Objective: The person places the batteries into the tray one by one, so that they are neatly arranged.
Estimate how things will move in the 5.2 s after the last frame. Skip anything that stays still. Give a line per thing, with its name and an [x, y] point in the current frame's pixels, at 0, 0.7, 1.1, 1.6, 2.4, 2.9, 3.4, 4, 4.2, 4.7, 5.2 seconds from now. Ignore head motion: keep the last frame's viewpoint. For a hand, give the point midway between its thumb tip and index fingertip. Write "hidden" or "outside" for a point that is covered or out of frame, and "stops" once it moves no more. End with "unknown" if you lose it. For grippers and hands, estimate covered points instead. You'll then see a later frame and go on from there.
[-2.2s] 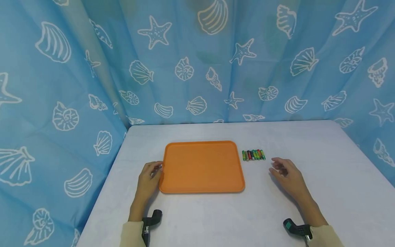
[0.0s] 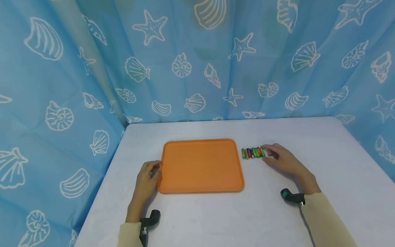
green battery: [263, 152] [265, 152] [262, 149] [254, 149] [241, 148] [229, 149] [221, 150] [215, 150] [213, 151] [208, 152] [202, 153]
right hand: [262, 152] [264, 151] [261, 149] [254, 149] [242, 149] [230, 150] [222, 151] [217, 151] [215, 151] [209, 151] [204, 153]

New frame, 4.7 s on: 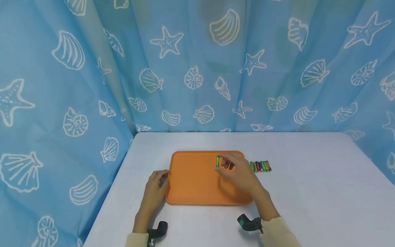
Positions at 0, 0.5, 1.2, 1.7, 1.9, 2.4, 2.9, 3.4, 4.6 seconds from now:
green battery: [218, 162] [212, 163] [204, 164] [200, 161] [198, 161] [193, 161] [186, 161] [182, 161] [176, 170]
right hand: [219, 162] [213, 163] [206, 163] [202, 160] [199, 160] [195, 159] [189, 160] [184, 160] [178, 169]

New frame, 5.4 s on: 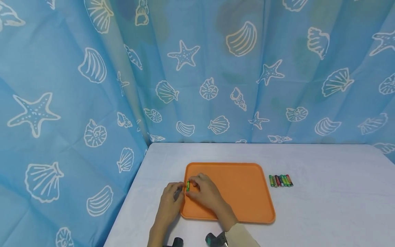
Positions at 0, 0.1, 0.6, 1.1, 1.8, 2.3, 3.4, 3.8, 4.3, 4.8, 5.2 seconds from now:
right hand: [191, 185] [191, 184] [197, 180] [199, 176] [205, 174] [209, 173] [220, 171] [228, 172] [237, 171] [247, 171] [256, 171]

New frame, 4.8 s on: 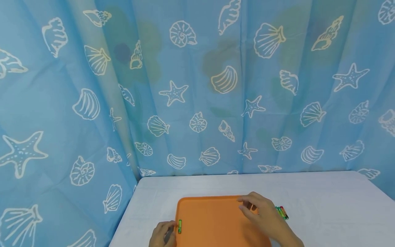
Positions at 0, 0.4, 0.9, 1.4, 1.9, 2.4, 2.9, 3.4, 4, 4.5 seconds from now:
red and black battery: [285, 212] [285, 212] [285, 212] [285, 212] [285, 212] [285, 212] [286, 209] [289, 210] [272, 200] [249, 206]
right hand: [239, 200] [248, 199] [260, 196] [273, 195] [283, 200] [283, 207] [283, 209] [286, 210] [270, 201] [249, 207]

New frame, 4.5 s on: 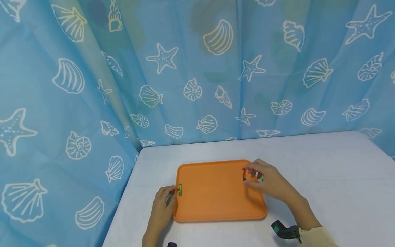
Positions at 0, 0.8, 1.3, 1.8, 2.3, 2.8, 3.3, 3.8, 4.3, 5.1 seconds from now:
red and black battery: [244, 174] [224, 179] [214, 182] [203, 184] [197, 185] [191, 189] [187, 188] stops
right hand: [244, 174] [225, 179] [215, 181] [205, 183] [199, 184] [192, 188] [189, 187] [187, 187] [187, 186] [194, 185]

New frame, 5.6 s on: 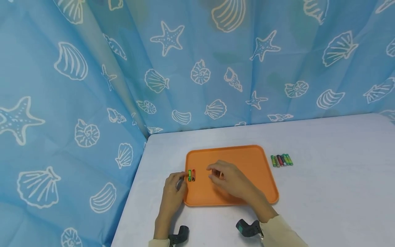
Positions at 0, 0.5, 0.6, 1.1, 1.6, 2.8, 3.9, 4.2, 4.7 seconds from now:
right hand: [211, 172] [219, 173] [222, 172] [233, 171] [243, 171] [274, 160] [290, 159] stops

